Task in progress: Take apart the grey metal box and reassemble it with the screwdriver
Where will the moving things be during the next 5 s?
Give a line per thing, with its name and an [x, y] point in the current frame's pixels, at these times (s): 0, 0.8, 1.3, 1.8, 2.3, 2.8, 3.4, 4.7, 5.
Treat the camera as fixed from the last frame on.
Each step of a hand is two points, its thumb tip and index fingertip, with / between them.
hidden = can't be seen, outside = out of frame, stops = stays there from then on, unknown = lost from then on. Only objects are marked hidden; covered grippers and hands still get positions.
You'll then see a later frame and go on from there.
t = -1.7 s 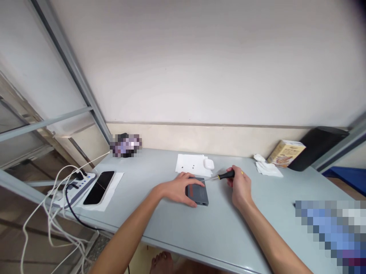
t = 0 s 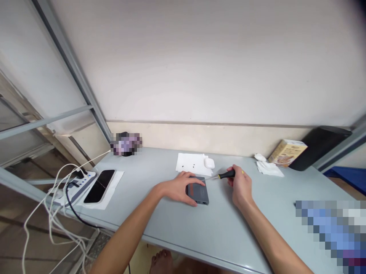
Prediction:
black and yellow screwdriver: [224, 175] [225, 175] [225, 175] [225, 174] [224, 175] [224, 175] [224, 175] [225, 189] [224, 192]
left hand: [199, 212]/[206, 187] [193, 205]/[203, 183] [194, 205]/[203, 182] [193, 204]/[203, 183] [194, 205]/[203, 183] [194, 205]/[203, 183] [194, 204]/[202, 183] [191, 207]/[193, 187] [201, 197]/[197, 180]
right hand: [232, 164]/[229, 171] [234, 165]/[230, 170] [234, 165]/[230, 170] [234, 165]/[230, 171] [234, 165]/[230, 171] [234, 165]/[230, 171] [234, 164]/[231, 170] [223, 169]/[225, 179] [217, 170]/[221, 182]

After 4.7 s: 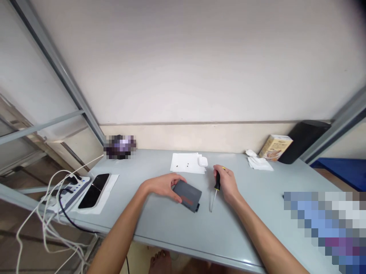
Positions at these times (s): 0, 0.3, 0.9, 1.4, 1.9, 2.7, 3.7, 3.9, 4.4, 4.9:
black and yellow screwdriver: [217, 186] [216, 189] [222, 187] [216, 182] [204, 183] [215, 176] [211, 178] stops
grey box cover with red logo: [188, 195] [195, 184] [197, 183] [200, 185] [202, 186] [214, 184] [211, 186] stops
left hand: [184, 205]/[187, 186] [194, 195]/[191, 179] [195, 197]/[197, 177] [198, 202]/[200, 178] [197, 203]/[199, 177] [183, 190]/[193, 175] [189, 190]/[190, 187] [189, 187]/[189, 187] [188, 185]/[189, 186] [187, 184]/[189, 186]
right hand: [215, 167]/[217, 177] [209, 168]/[213, 179] [219, 169]/[224, 178] [220, 162]/[221, 174] [211, 166]/[207, 175] [224, 160]/[219, 170] [216, 167]/[212, 175] stops

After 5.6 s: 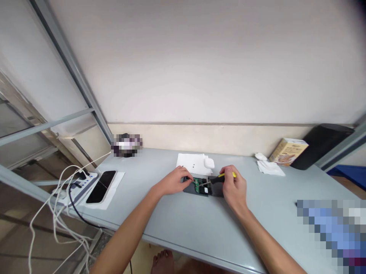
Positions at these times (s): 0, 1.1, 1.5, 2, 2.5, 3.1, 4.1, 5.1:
left hand: [191, 181]/[194, 184] [190, 180]/[193, 183] [189, 180]/[193, 183] [190, 180]/[193, 183] [189, 180]/[193, 183] [189, 180]/[193, 183] [181, 168]/[183, 168] [195, 164]/[196, 166]

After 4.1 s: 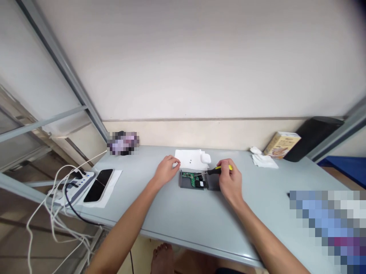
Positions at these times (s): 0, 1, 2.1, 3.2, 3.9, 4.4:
black and yellow screwdriver: [215, 170] [214, 171] [219, 168] [223, 163] [223, 165] [221, 169]
green circuit board: [194, 180] [194, 180] [194, 180] [193, 173] [209, 216] [205, 207]
left hand: [178, 164]/[180, 165] [192, 160]/[193, 162] [190, 168]/[191, 166] [200, 183]/[201, 167] [215, 237]/[216, 212] [201, 225]/[206, 197]
right hand: [222, 161]/[217, 168] [223, 160]/[217, 168] [232, 159]/[225, 166] [238, 157]/[230, 162] [238, 157]/[229, 163] [232, 159]/[227, 167]

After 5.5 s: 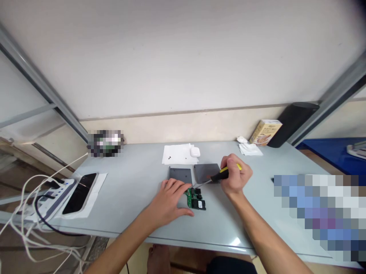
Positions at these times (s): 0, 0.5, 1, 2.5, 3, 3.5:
black and yellow screwdriver: [218, 177] [209, 165] [218, 157] [209, 159] stops
grey box cover with red logo: [207, 173] [207, 173] [218, 173] [205, 175] stops
left hand: [195, 216]/[193, 187] [174, 199]/[176, 187] [173, 191]/[174, 180] [189, 167]/[187, 170] [183, 156]/[183, 160] [185, 155]/[186, 157]
right hand: [229, 159]/[223, 172] [220, 152]/[215, 162] [229, 144]/[221, 152] [221, 149]/[214, 156] [223, 150]/[217, 154] [222, 150]/[217, 152]

